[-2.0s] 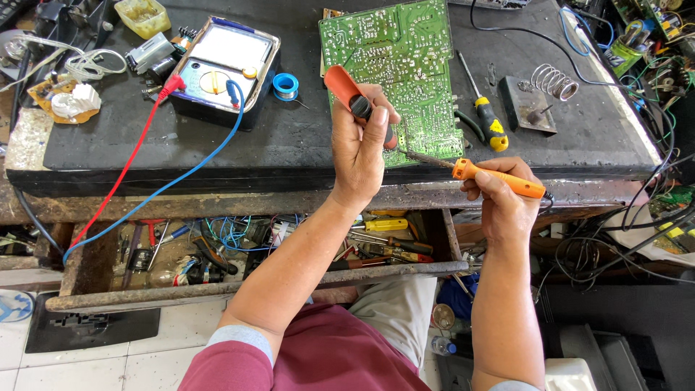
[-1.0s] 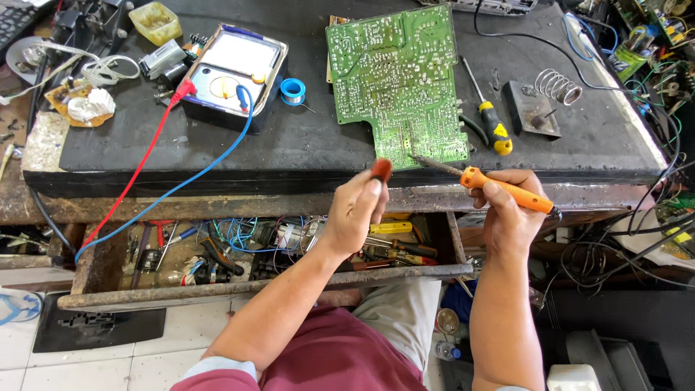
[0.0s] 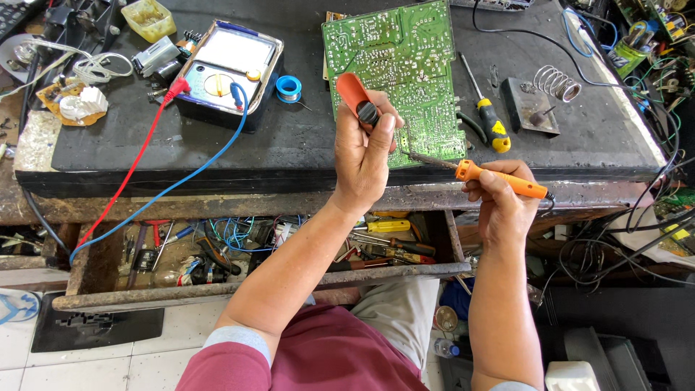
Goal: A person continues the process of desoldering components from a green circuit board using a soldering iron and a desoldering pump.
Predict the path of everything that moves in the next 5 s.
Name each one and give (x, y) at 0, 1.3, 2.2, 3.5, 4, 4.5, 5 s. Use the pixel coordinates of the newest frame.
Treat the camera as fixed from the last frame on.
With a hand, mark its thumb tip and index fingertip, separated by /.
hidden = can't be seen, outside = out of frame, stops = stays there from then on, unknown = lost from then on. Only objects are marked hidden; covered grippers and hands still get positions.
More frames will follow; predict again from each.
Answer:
orange soldering iron: (479, 174) (483, 180) (479, 177) (477, 181) (500, 188) (481, 183) (478, 179)
red and black desoldering pump: (367, 113) (383, 190) (366, 119) (372, 112) (378, 145) (365, 156) (369, 107)
left hand: (387, 119)/(388, 106) (384, 190)/(381, 217) (390, 130)/(388, 115) (394, 119)/(392, 111) (395, 169)/(400, 170) (369, 158)/(386, 168) (390, 119)/(392, 104)
right hand: (484, 173)/(487, 170) (487, 183)/(493, 175) (482, 178)/(488, 172) (481, 184)/(486, 176) (507, 191)/(512, 187) (486, 186)/(491, 178) (482, 180)/(487, 174)

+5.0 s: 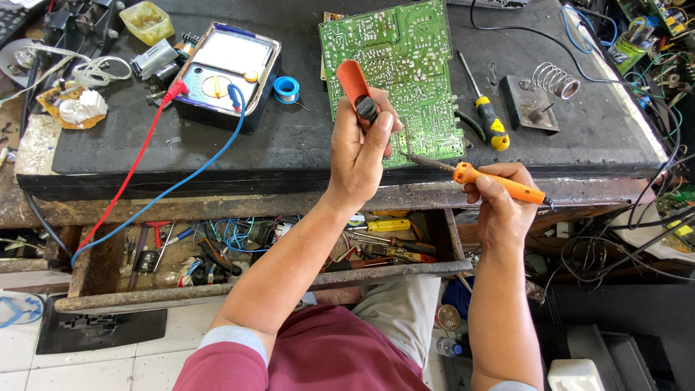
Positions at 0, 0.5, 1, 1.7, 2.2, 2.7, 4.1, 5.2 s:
orange soldering iron: (477, 177) (478, 174) (477, 173) (508, 183) (479, 179) (442, 182) (478, 178) (477, 178)
red and black desoldering pump: (365, 106) (371, 106) (377, 107) (389, 159) (333, 153) (325, 133) (360, 105) (358, 107)
left hand: (386, 118)/(388, 103) (393, 116)/(395, 101) (397, 115)/(400, 100) (400, 180)/(401, 181) (320, 133)/(342, 141) (349, 131)/(345, 124) (379, 115)/(381, 96) (379, 119)/(381, 95)
right hand: (481, 178)/(485, 172) (482, 175)/(485, 169) (481, 174)/(484, 167) (517, 188)/(521, 184) (471, 208)/(482, 179) (421, 200)/(438, 188) (477, 174)/(481, 170) (475, 173)/(479, 168)

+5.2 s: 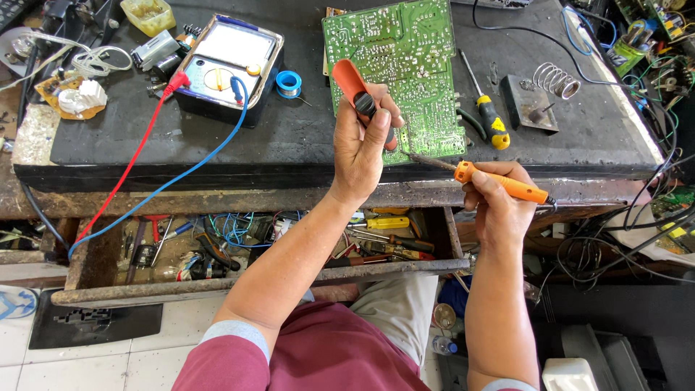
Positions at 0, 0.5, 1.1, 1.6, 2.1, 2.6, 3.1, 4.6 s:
orange soldering iron: (478, 176) (477, 172) (477, 174) (513, 182) (481, 177) (478, 173) (474, 173) (479, 151)
red and black desoldering pump: (363, 102) (366, 103) (378, 103) (398, 141) (361, 143) (369, 98) (374, 98) (359, 106)
left hand: (383, 115)/(386, 91) (386, 117)/(389, 92) (396, 116)/(404, 101) (415, 164)/(417, 163) (365, 143)/(383, 152) (389, 110)/(391, 93) (393, 108)/(395, 85) (383, 118)/(388, 107)
right hand: (476, 172)/(480, 167) (477, 169)/(480, 165) (479, 170)/(481, 166) (517, 183)/(523, 180) (483, 175)/(488, 171) (479, 170)/(483, 169) (477, 169)/(482, 166) (478, 147)/(486, 142)

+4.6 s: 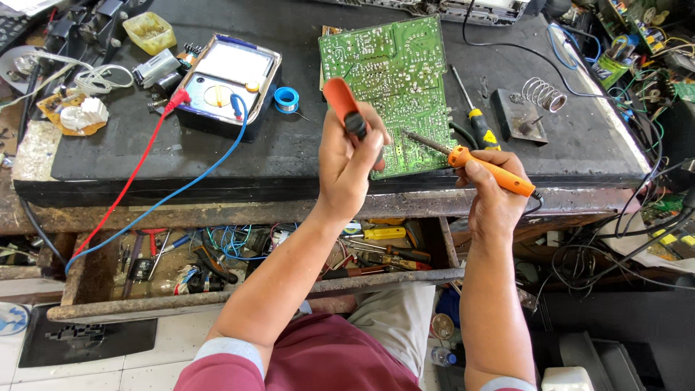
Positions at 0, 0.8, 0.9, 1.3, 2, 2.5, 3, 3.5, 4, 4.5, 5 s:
orange soldering iron: (471, 163) (474, 156) (474, 156) (478, 149) (477, 147) (477, 148) (478, 146) (481, 146) (485, 159) (475, 157) (474, 158)
red and black desoldering pump: (354, 123) (362, 67) (364, 69) (364, 71) (364, 71) (368, 71) (367, 73) (381, 73) (382, 144) (374, 102) (373, 71)
left hand: (378, 134)/(382, 124) (380, 74)/(381, 65) (381, 75)/(384, 67) (382, 78)/(384, 68) (384, 80)/(385, 71) (386, 80)/(387, 68) (384, 80)/(387, 71) (398, 84)/(404, 79) (374, 138)/(395, 174) (397, 117)/(400, 103) (392, 79)/(391, 67)
right hand: (470, 159)/(477, 155) (478, 157)/(479, 153) (478, 157)/(480, 152) (480, 149)/(482, 144) (480, 147)/(482, 144) (479, 149)/(480, 144) (480, 146)/(481, 142) (482, 146)/(483, 141) (485, 159)/(491, 153) (475, 155)/(481, 150) (476, 156)/(478, 154)

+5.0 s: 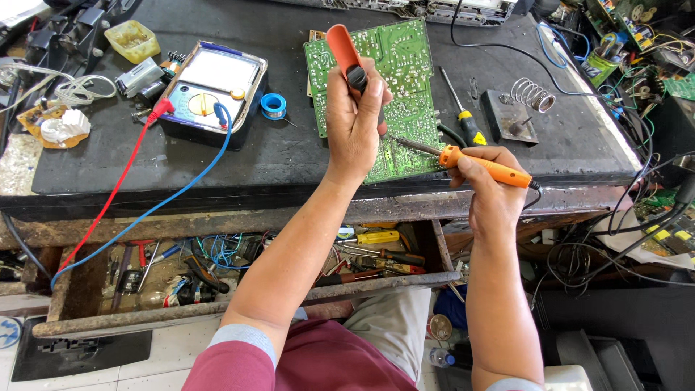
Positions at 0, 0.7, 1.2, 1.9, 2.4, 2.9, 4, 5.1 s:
orange soldering iron: (462, 161) (453, 175) (458, 167) (461, 161) (462, 163) (466, 170) (465, 156) (499, 181)
red and black desoldering pump: (355, 77) (352, 83) (350, 82) (348, 77) (375, 83) (369, 154) (350, 82) (382, 177)
left hand: (375, 84)/(374, 73) (372, 89)/(370, 78) (369, 91)/(368, 77) (365, 84)/(370, 72) (395, 101)/(400, 96) (365, 153)/(384, 185) (371, 88)/(371, 79) (381, 184)/(379, 208)
right hand: (464, 159)/(466, 156) (449, 178)/(458, 168) (458, 167)/(463, 161) (463, 166)/(465, 157) (464, 168)/(466, 160) (464, 173)/(473, 164) (466, 158)/(466, 152) (507, 191)/(512, 177)

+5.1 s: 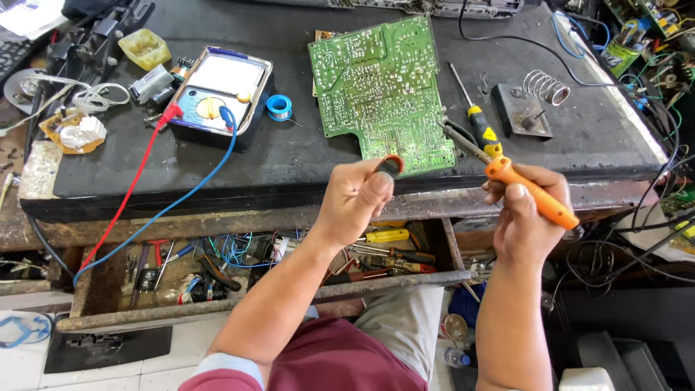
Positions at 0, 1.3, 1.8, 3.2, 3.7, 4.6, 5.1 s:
orange soldering iron: (507, 176) (465, 161) (467, 156) (472, 160) (466, 157) (467, 155) (449, 188)
red and black desoldering pump: (383, 175) (346, 79) (348, 83) (358, 126) (339, 101) (357, 79) (354, 86)
left hand: (381, 182)/(382, 206) (365, 87)/(364, 68) (365, 90)/(366, 73) (356, 119)/(381, 154) (362, 106)/(366, 98) (377, 86)/(376, 80) (373, 108)/(381, 110)
right hand: (515, 186)/(521, 172) (465, 164)/(475, 157) (469, 161)/(473, 153) (468, 162)/(481, 154) (463, 157)/(476, 150) (466, 161)/(470, 152) (439, 195)/(453, 184)

